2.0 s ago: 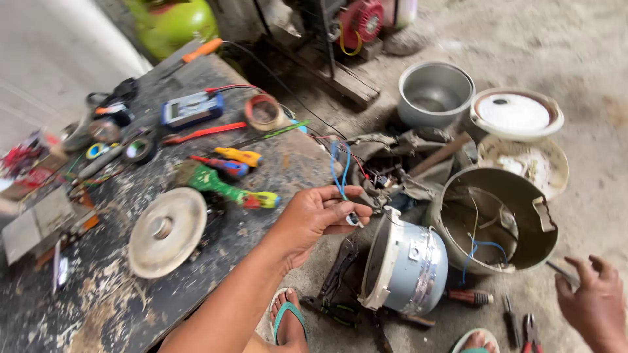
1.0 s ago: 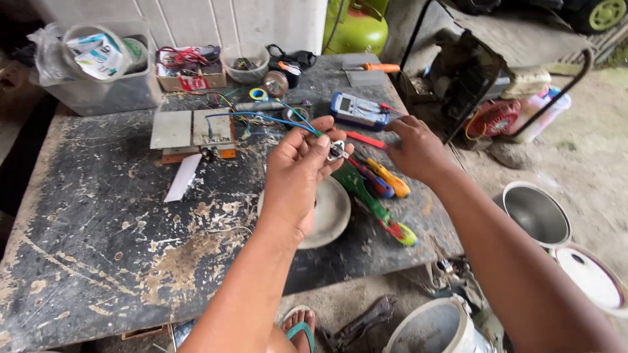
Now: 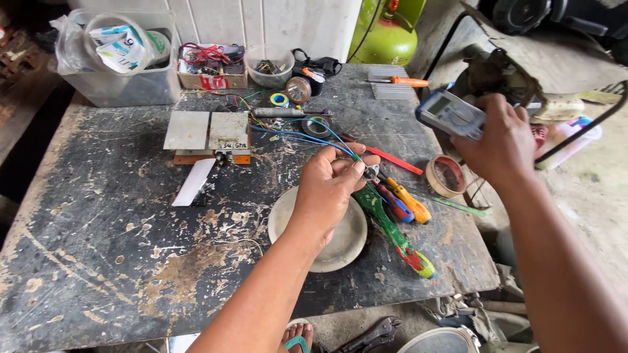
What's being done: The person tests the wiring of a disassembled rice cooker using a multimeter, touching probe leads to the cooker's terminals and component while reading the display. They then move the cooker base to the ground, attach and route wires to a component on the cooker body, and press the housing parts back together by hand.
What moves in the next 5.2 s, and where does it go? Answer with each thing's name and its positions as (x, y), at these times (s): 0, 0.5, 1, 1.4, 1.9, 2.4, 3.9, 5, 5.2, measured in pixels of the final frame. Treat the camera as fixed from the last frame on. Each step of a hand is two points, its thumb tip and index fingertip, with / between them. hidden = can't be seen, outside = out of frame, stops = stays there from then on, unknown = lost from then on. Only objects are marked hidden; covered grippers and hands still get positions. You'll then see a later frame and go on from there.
small thermostat with blue wires: (371, 171) (410, 200) (438, 224) (456, 245) (485, 308) (470, 327) (442, 268) (482, 326) (465, 322)
blue and white digital multimeter: (453, 116) (463, 242) (470, 237) (478, 240) (493, 254) stops
left hand: (362, 165)/(364, 152) (408, 190)/(418, 188) (427, 209)/(438, 205) (444, 212)/(451, 215) (411, 175)/(422, 175) (450, 187)/(462, 170) (439, 279)/(442, 265) (459, 326)/(485, 312) (441, 317)/(456, 312)
right hand: (454, 139)/(483, 104) (462, 266)/(506, 250) (461, 258)/(489, 245) (447, 256)/(465, 247) (466, 297)/(479, 288) (447, 324)/(466, 313) (508, 298)/(530, 263) (459, 332)/(451, 331) (496, 337)/(500, 333)

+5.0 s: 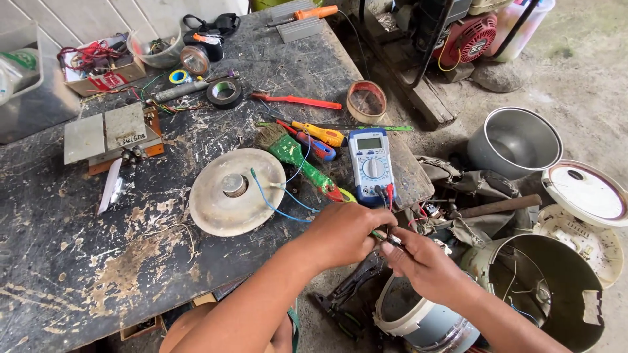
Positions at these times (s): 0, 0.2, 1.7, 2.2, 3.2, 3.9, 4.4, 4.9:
small thermostat with blue wires: (391, 238) (376, 239) (378, 194) (388, 225) (357, 244) hidden hidden hidden
blue and white digital multimeter: (371, 166) (371, 166) (371, 166) (371, 166) (371, 166) (351, 167) (355, 166) (357, 165)
red multimeter probe: hidden (408, 242) (418, 208) (468, 217) (389, 236) (367, 228) (366, 223) (369, 221)
black multimeter probe: hidden hidden (412, 201) (446, 216) hidden hidden hidden hidden
left hand: (371, 244)/(392, 225) (354, 240)/(368, 232) (395, 209)/(410, 199) (394, 239)/(404, 218) (391, 247)/(388, 242) (358, 238)/(351, 229) (358, 234)/(353, 226) (362, 233)/(356, 229)
right hand: (384, 250)/(381, 251) (430, 246)/(434, 241) (429, 232)/(397, 236) (442, 224)/(426, 222) (379, 267)/(374, 271) (359, 172)/(371, 162) (371, 161)/(376, 159) (365, 175)/(374, 161)

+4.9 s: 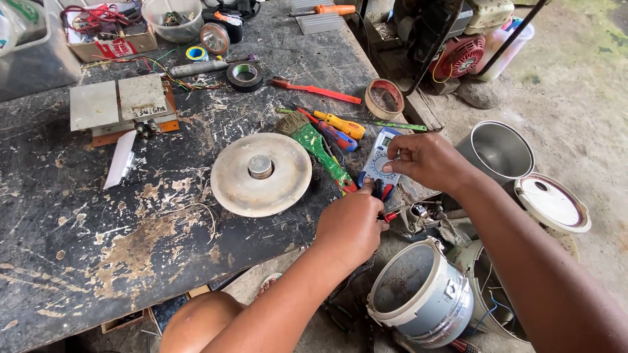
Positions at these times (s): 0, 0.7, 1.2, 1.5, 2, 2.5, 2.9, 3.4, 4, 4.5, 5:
small thermostat with blue wires: hidden (404, 230) (397, 217) (402, 204) (428, 226) (416, 212) (417, 212) (427, 225) (415, 213) (417, 216) (422, 221)
blue and white digital multimeter: (384, 162) (397, 162) stops
red multimeter probe: (391, 217) (428, 227) (444, 226) (453, 239) (460, 232) (438, 252) (436, 252) (457, 237) (431, 251) (433, 240) (436, 229)
black multimeter probe: hidden hidden (425, 222) (433, 215) (454, 220) (423, 235) (420, 235) (451, 222) (419, 240) (423, 240) (427, 250)
left hand: (383, 228)/(377, 224) (436, 242)/(427, 232) (435, 232)/(423, 220) (419, 218)/(416, 195) (416, 237)/(419, 196) (405, 221)/(406, 217) (405, 219)/(407, 216) (417, 234)/(416, 230) (410, 224)/(405, 220) (415, 224)/(404, 225) (421, 230)/(408, 231)
right hand: (385, 173)/(393, 160) (435, 240)/(424, 226) (451, 228)/(445, 232) (425, 235)/(427, 236) (429, 230)/(423, 223) (419, 251)/(425, 247) (417, 251)/(418, 247) (431, 235)/(425, 228) (411, 251)/(422, 262) (429, 236)/(421, 225) (429, 233)/(433, 226)

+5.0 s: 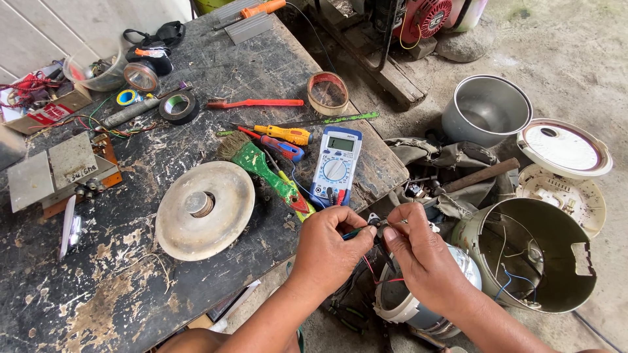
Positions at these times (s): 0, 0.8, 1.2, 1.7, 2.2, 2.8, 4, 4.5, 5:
red multimeter probe: (395, 226) (396, 230) (399, 231) (406, 245) (409, 245) stops
right hand: (388, 232)/(392, 222) (385, 234)/(391, 226) (387, 234)/(401, 223) (386, 249)/(388, 240) (389, 248)/(393, 239) (388, 249)/(392, 241) stops

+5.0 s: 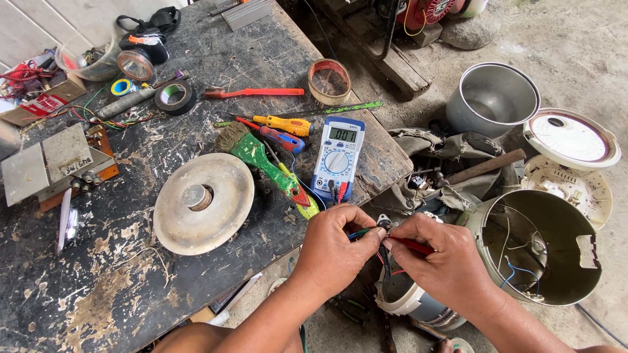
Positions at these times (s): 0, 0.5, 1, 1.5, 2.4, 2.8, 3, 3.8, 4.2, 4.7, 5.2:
small thermostat with blue wires: (384, 223) (384, 222) (379, 213) (379, 214) (378, 214) (379, 214) (378, 210) (381, 214) stops
red multimeter probe: (414, 245) (415, 244) (422, 236) (410, 229) (409, 227) (408, 226) (406, 227) (403, 222) stops
right hand: (390, 246)/(395, 241) (392, 246)/(397, 239) (404, 235)/(409, 225) (400, 233)/(394, 216) (399, 232)/(393, 216) (400, 233)/(393, 217) (396, 232)/(396, 212) (397, 231)/(394, 218) stops

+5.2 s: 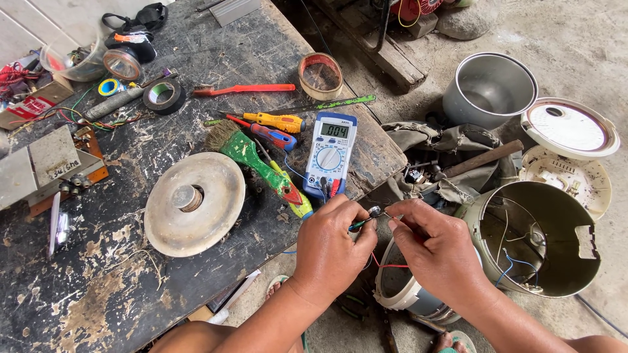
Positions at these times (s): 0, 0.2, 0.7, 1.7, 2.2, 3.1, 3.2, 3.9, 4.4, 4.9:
small thermostat with blue wires: (375, 212) (375, 212) (375, 212) (372, 198) (373, 195) (377, 182) (376, 181) (383, 196) (386, 204) (379, 230)
red multimeter probe: (396, 219) (396, 219) (396, 219) (396, 215) (375, 237) (387, 217) (386, 219) (389, 210) (396, 211) (389, 234)
black multimeter probe: hidden hidden hidden hidden hidden hidden hidden (415, 215) (412, 195) (395, 213)
left hand: (374, 223)/(365, 220) (374, 223)/(364, 221) (374, 224)/(364, 222) (370, 210)/(360, 210) (371, 207)/(364, 212) (382, 213)/(372, 191) (382, 213)/(373, 191) (379, 210)/(376, 210) (378, 217)/(375, 209) (368, 238)/(368, 228)
right hand: (394, 227)/(392, 216) (394, 227)/(392, 216) (393, 228)/(392, 217) (396, 224)/(400, 210) (375, 245)/(384, 236) (387, 227)/(392, 220) (386, 229)/(392, 222) (393, 221)/(399, 211) (402, 220)/(402, 207) (393, 243)/(404, 235)

